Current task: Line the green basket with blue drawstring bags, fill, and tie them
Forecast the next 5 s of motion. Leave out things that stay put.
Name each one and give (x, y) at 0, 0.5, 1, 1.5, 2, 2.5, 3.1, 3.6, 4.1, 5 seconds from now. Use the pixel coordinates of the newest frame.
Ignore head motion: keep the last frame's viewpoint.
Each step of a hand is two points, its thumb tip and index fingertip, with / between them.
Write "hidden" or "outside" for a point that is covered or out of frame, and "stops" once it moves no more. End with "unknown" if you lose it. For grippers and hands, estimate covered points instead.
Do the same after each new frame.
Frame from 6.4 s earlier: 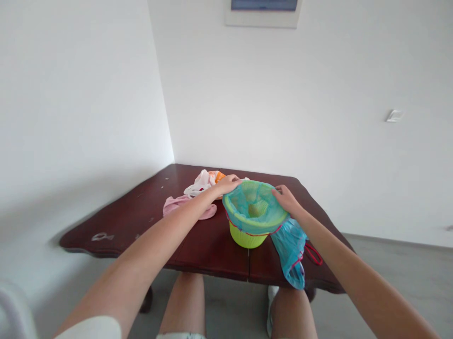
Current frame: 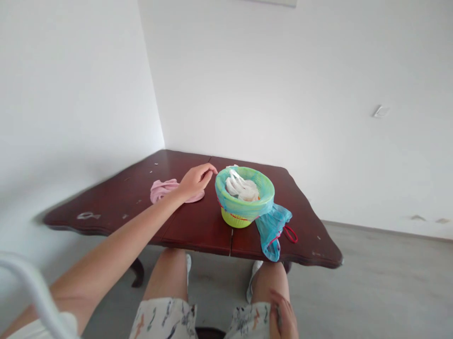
blue drawstring bag: (244, 203) (244, 203) (242, 206) (243, 206) (241, 205) (241, 204) (241, 202) (242, 205) (242, 204) (235, 207)
left hand: (212, 173)/(217, 173) (215, 193)/(219, 176) (212, 201)/(219, 198) (216, 203)/(219, 204) (217, 207)/(219, 208) (218, 205)/(222, 205) (216, 204)/(215, 203) (223, 206)/(220, 208) (212, 199)/(212, 200) (213, 192)/(211, 196)
right hand: (274, 303)/(269, 294) (254, 227)/(253, 214) (259, 223)/(254, 220) (260, 224)/(259, 218) (249, 227)/(244, 219) (255, 217)/(253, 217) (264, 214)/(264, 212) (262, 217)/(257, 214) (273, 213)/(270, 212) (261, 213)/(268, 221)

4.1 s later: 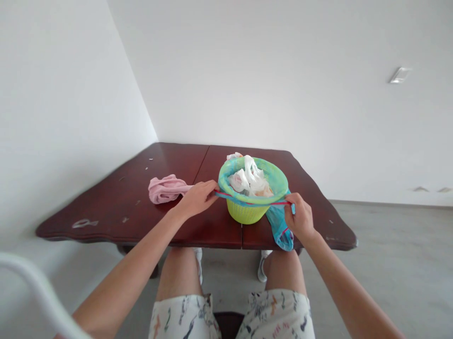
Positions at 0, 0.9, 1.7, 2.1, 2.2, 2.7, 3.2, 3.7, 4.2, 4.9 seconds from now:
green plastic basket: (250, 197) (245, 202) (246, 204) (247, 206) (248, 207) (252, 211) (249, 214) (248, 215) (242, 217) (242, 217)
blue drawstring bag: (252, 198) (247, 205) (249, 208) (249, 213) (249, 215) (254, 216) (249, 204) (254, 196) (249, 188) (253, 181)
left hand: (217, 194)/(217, 195) (218, 188)/(216, 192) (220, 212)/(215, 201) (215, 218)/(212, 219) (220, 224)/(213, 222) (227, 205)/(214, 214) (201, 182)/(199, 194) (203, 169)/(214, 167) (219, 148)/(228, 144) (189, 117)/(198, 117)
right hand: (287, 204)/(283, 203) (276, 206)/(284, 215) (280, 217)/(290, 220) (280, 229)/(278, 235) (278, 231)/(277, 238) (285, 219)/(290, 229) (294, 200)/(298, 205) (306, 182)/(303, 192) (290, 163)/(288, 164) (357, 148)/(344, 153)

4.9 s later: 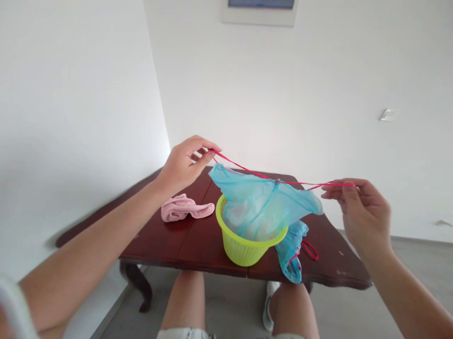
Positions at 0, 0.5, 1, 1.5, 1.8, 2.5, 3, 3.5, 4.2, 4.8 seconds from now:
green plastic basket: (248, 238) (248, 238) (248, 238) (248, 238) (248, 238) (248, 238) (248, 238) (248, 238) (251, 224) (253, 224)
blue drawstring bag: (260, 203) (265, 206) (261, 220) (260, 232) (262, 235) (257, 229) (253, 229) (248, 239) (254, 227) (260, 240)
left hand: (214, 152)/(219, 151) (238, 170)/(230, 171) (229, 155)/(215, 160) (319, 194)/(295, 175) (308, 168)/(283, 193) (272, 152)/(271, 163) (265, 170)/(265, 167) (250, 176)/(252, 192) (230, 278)/(245, 269) (234, 278)/(249, 294)
right hand: (345, 180)/(337, 183) (339, 143)/(315, 158) (330, 146)/(307, 169) (304, 144)/(292, 167) (280, 164)/(260, 151) (260, 173)/(263, 175) (265, 179)/(259, 193) (250, 206)/(251, 205) (305, 257)/(284, 270) (331, 289)/(306, 312)

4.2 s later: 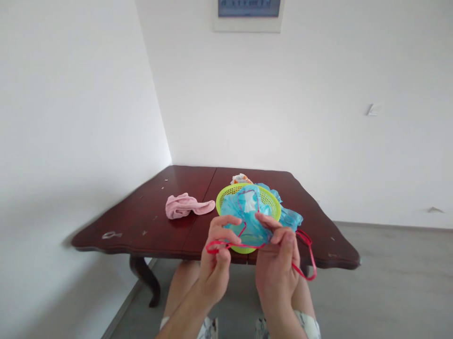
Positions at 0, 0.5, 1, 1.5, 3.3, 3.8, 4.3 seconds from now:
blue drawstring bag: (247, 212) (253, 223) (253, 226) (254, 220) stops
left hand: (227, 248)/(240, 244) (231, 253)/(245, 267) (211, 235)/(218, 256) unknown
right hand: (288, 232)/(272, 245) (307, 254)/(288, 272) (303, 243)/(291, 264) (266, 254)/(264, 268) (256, 253)/(249, 254) (262, 264)/(258, 263) (253, 275)/(248, 280)

